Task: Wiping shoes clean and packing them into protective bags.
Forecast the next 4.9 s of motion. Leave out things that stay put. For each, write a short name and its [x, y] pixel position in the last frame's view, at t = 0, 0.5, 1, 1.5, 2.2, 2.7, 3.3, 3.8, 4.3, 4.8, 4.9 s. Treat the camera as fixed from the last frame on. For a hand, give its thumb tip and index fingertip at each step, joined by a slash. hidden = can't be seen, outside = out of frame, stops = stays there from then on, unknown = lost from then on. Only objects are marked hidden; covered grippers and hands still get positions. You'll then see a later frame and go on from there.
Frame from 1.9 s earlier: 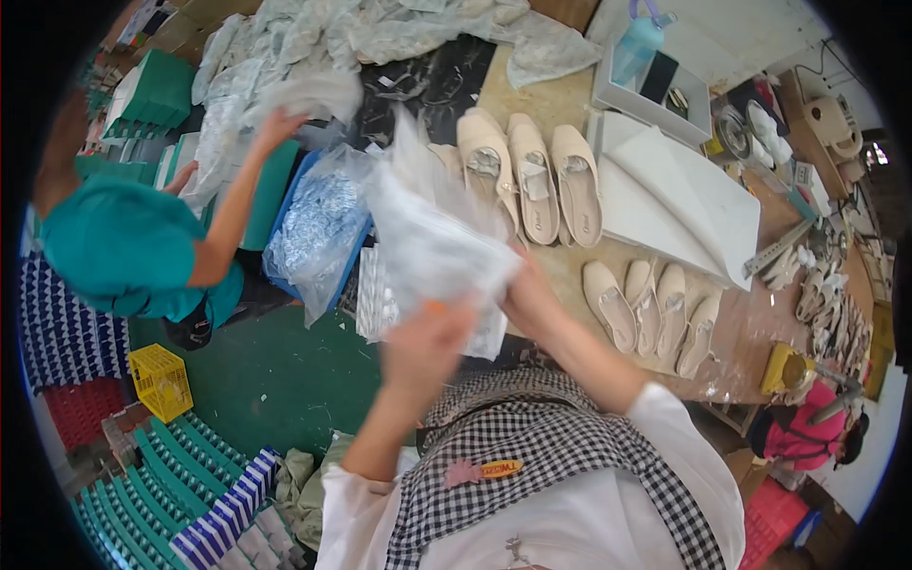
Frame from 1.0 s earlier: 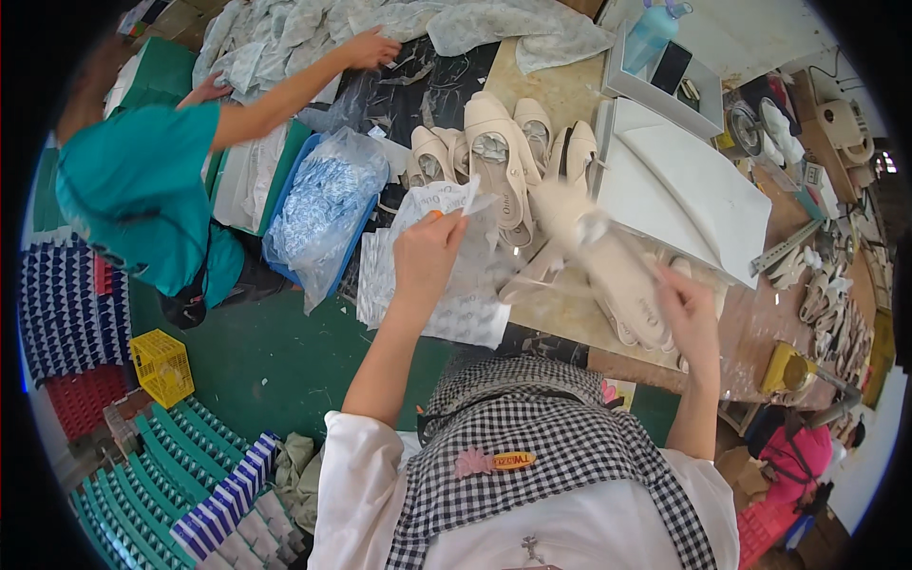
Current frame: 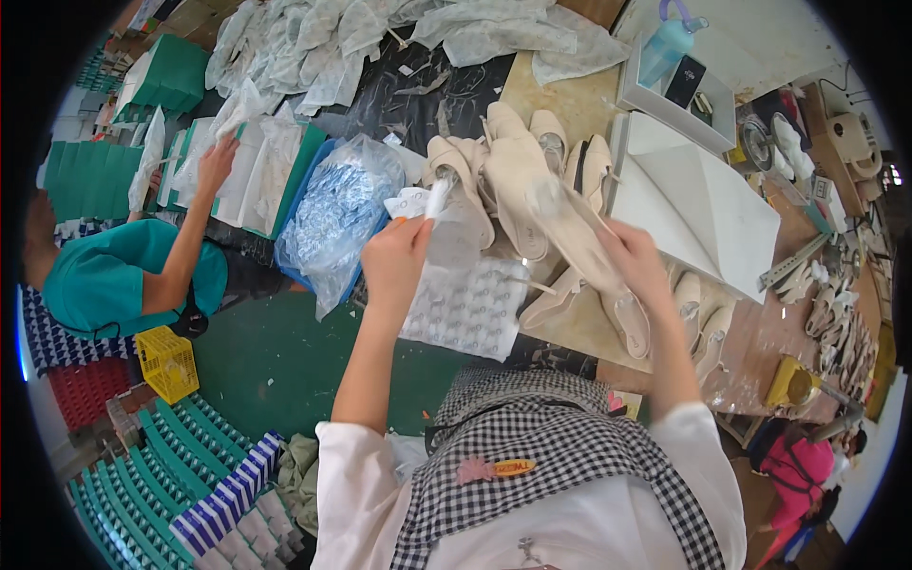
bunch of white printed shoe bags: [442, 228] [409, 217] [491, 304] [494, 302] [428, 291] [453, 255] [373, 235] [465, 257] [455, 257] [485, 259] [473, 255]
beige flat shoe: [553, 299] [553, 299] [578, 288] [546, 377] hidden hidden hidden hidden hidden hidden hidden
beige flat shoe: [573, 235] [437, 36] hidden hidden hidden hidden hidden hidden hidden hidden hidden
beige flat shoe: [513, 178] [513, 178] [513, 178] [513, 178] [522, 189] [530, 289] [452, 15] hidden hidden hidden hidden
beige flat shoe: [596, 171] [596, 171] [596, 171] [596, 171] [596, 171] [596, 171] [596, 171] [600, 186] [484, 139] [521, 31] hidden
beige flat shoe: [574, 168] [574, 168] [574, 168] [574, 168] [574, 168] [574, 168] [574, 168] [574, 168] [574, 168] [585, 190] [610, 204]
left hand: [436, 227]/[429, 227] [398, 275]/[395, 281] [479, 291]/[472, 285] [518, 339]/[516, 333] [387, 280]/[380, 279] [467, 257]/[462, 256] [356, 240]/[356, 253] [466, 241]/[462, 240] [448, 277]/[452, 271] [473, 248]/[468, 245] [472, 240]/[468, 236]
right hand: [595, 234]/[587, 224] [436, 268]/[427, 256] [559, 314]/[561, 322] [572, 348]/[560, 333] [553, 225]/[553, 211] [579, 300]/[565, 275] [423, 166]/[417, 153] [588, 232]/[592, 224] [495, 188]/[486, 177] [581, 229]/[602, 204] [619, 240]/[635, 212]

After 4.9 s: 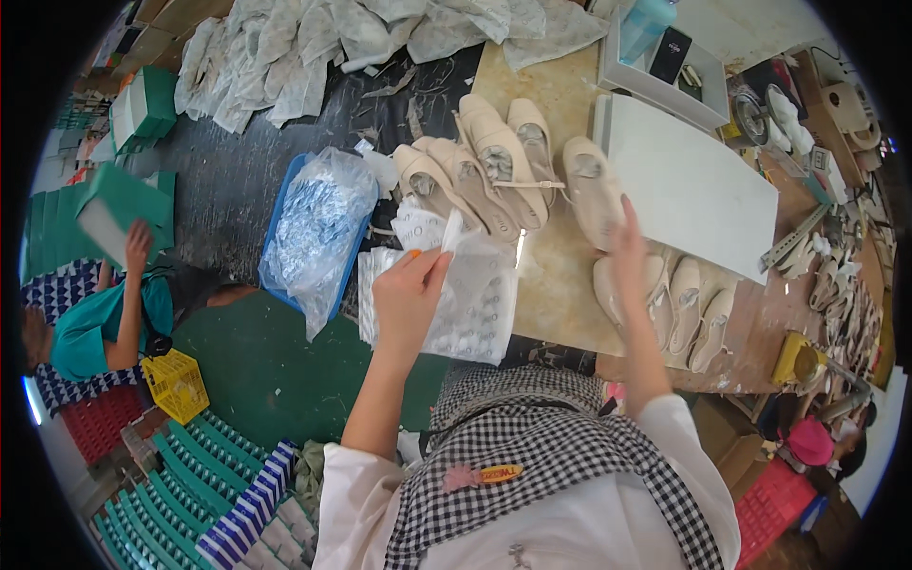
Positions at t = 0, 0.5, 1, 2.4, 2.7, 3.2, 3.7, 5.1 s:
bunch of white printed shoe bags: [449, 271] [387, 245] [449, 282] [449, 212] [397, 232] [400, 233] [458, 221] [441, 240]
beige flat shoe: [594, 192] [432, 79] [387, 19] hidden hidden hidden hidden hidden
beige flat shoe: [532, 145] [532, 145] [532, 145] [535, 287] [422, 120] outside hidden hidden
beige flat shoe: hidden hidden hidden [494, 137] [494, 137] [492, 146] [514, 272] hidden
beige flat shoe: [473, 188] [473, 188] [473, 188] [473, 188] [473, 188] [473, 188] hidden [439, 151]
left hand: [446, 256]/[441, 251] [407, 286]/[404, 280] [430, 272]/[426, 268] [505, 276]/[514, 264] [401, 287]/[402, 298] [371, 284]/[367, 286] [498, 286]/[505, 267] [470, 317]/[478, 304]
right hand: [607, 232]/[622, 200] [436, 225]/[428, 209] [570, 186]/[567, 171] [579, 289]/[565, 266] [437, 217]/[431, 199] [526, 166]/[528, 153] [566, 292]/[548, 265] [479, 209]/[466, 187]

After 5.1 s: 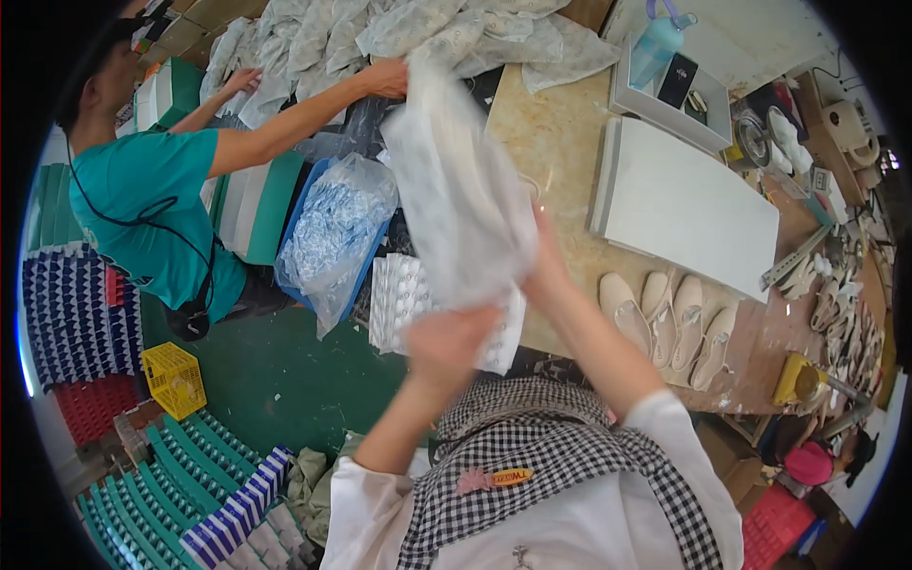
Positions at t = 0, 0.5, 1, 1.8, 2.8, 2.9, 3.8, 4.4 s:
bunch of white printed shoe bags: [463, 242] [370, 284] [401, 253] [395, 288] [445, 296] [401, 215] hidden hidden
beige flat shoe: hidden [478, 182] [525, 272] [491, 366] [419, 292] [366, 217] hidden hidden
beige flat shoe: [714, 346] [714, 346] [714, 346] [714, 346] [714, 346] [714, 346] [715, 346] [667, 313]
left hand: [485, 316]/[494, 304] [314, 293]/[326, 292] [413, 256]/[408, 260] [421, 295]/[418, 284] [510, 367]/[513, 355] [486, 350]/[484, 332] [507, 328]/[495, 312] [507, 314]/[496, 310]
right hand: [499, 218]/[487, 198] [519, 177]/[517, 166] [596, 289]/[564, 260] [563, 368]/[525, 357] [474, 293]/[462, 282] [423, 237]/[409, 227] [714, 356]/[726, 353] [671, 347]/[675, 335]

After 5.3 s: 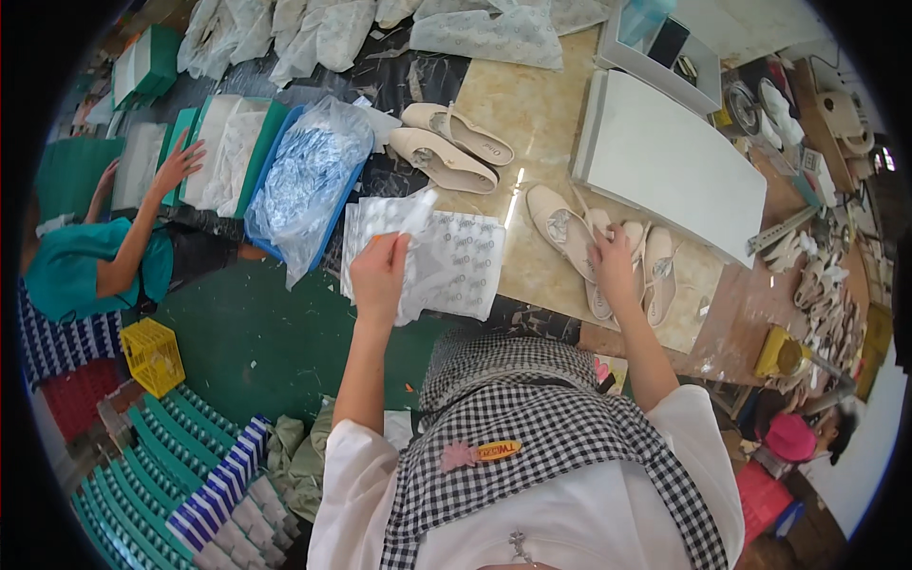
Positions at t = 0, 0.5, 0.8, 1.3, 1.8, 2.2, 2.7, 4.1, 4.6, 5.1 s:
bunch of white printed shoe bags: [406, 249] [412, 259] [410, 256] [367, 252] [318, 237] [348, 245] [385, 217] [398, 231] [373, 207] [459, 241]
beige flat shoe: [459, 134] [459, 134] [459, 134] [459, 134] [459, 134] [448, 129] [523, 181] hidden hidden hidden
beige flat shoe: [443, 160] [443, 160] [443, 160] [443, 160] [443, 160] [443, 160] [443, 160] [526, 159] [412, 76] hidden
beige flat shoe: [564, 232] [512, 278] [497, 289] [393, 251] [296, 128] hidden hidden hidden hidden hidden
left hand: [403, 239]/[397, 238] [410, 239]/[404, 236] [446, 273]/[443, 262] [403, 273]/[403, 273] [321, 273]/[322, 279] [333, 248]/[334, 250] [382, 205]/[379, 209] [385, 199]/[379, 198] [377, 243]/[375, 246] [423, 236]/[416, 226]
right hand: [600, 245]/[600, 226] [554, 291]/[522, 267] [533, 291]/[506, 261] [454, 275]/[429, 265] [333, 162]/[332, 138] [473, 172]/[469, 163] [604, 198]/[588, 179] [569, 165]/[555, 152] [429, 166]/[426, 144] [667, 287]/[683, 286]

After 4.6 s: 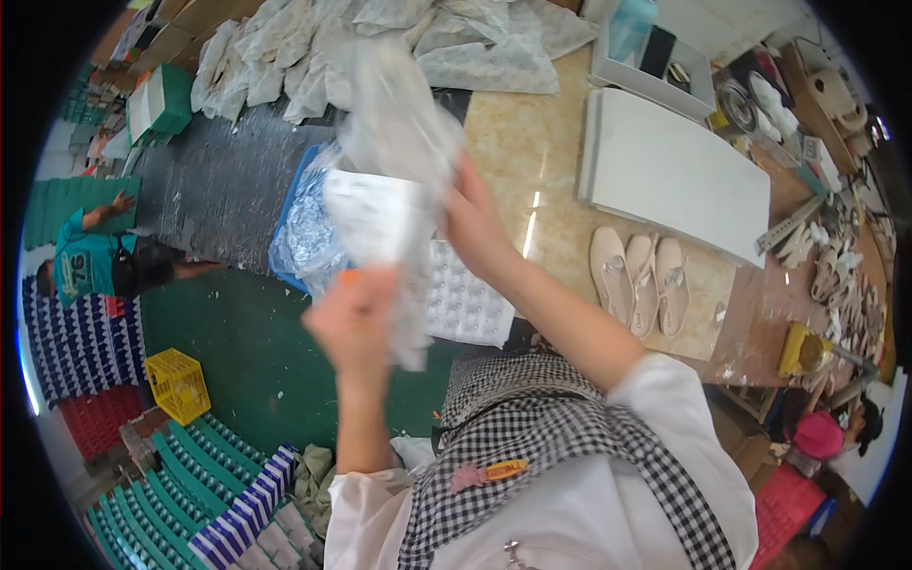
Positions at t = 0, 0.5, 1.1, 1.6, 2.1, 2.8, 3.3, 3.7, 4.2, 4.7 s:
bunch of white printed shoe bags: [382, 249] [474, 274] [471, 279] [459, 273] [367, 287] [342, 295] [437, 285] [459, 282] [330, 313] [412, 307]
beige flat shoe: [641, 284] [641, 284] [641, 284] [641, 284] [641, 284] [641, 284] [636, 284] [561, 339] [256, 146] hidden
beige flat shoe: [671, 285] [671, 285] [576, 292] [535, 294] [450, 302] hidden hidden hidden hidden hidden
left hand: [388, 283]/[386, 287] [432, 272]/[424, 264] [469, 285]/[464, 271] [475, 308]/[472, 296] [427, 335]/[423, 331] [339, 312]/[347, 321] [452, 274]/[447, 271] [497, 284]/[494, 278] [319, 332]/[325, 340] [398, 294]/[396, 294]
right hand: [429, 206]/[425, 185] [679, 291]/[695, 288] [656, 330]/[627, 306] [585, 338]/[550, 316] [496, 313]/[464, 299] [371, 300]/[371, 299] [651, 305]/[660, 288] [606, 336]/[596, 315] [341, 262]/[333, 255] [629, 287]/[637, 267]

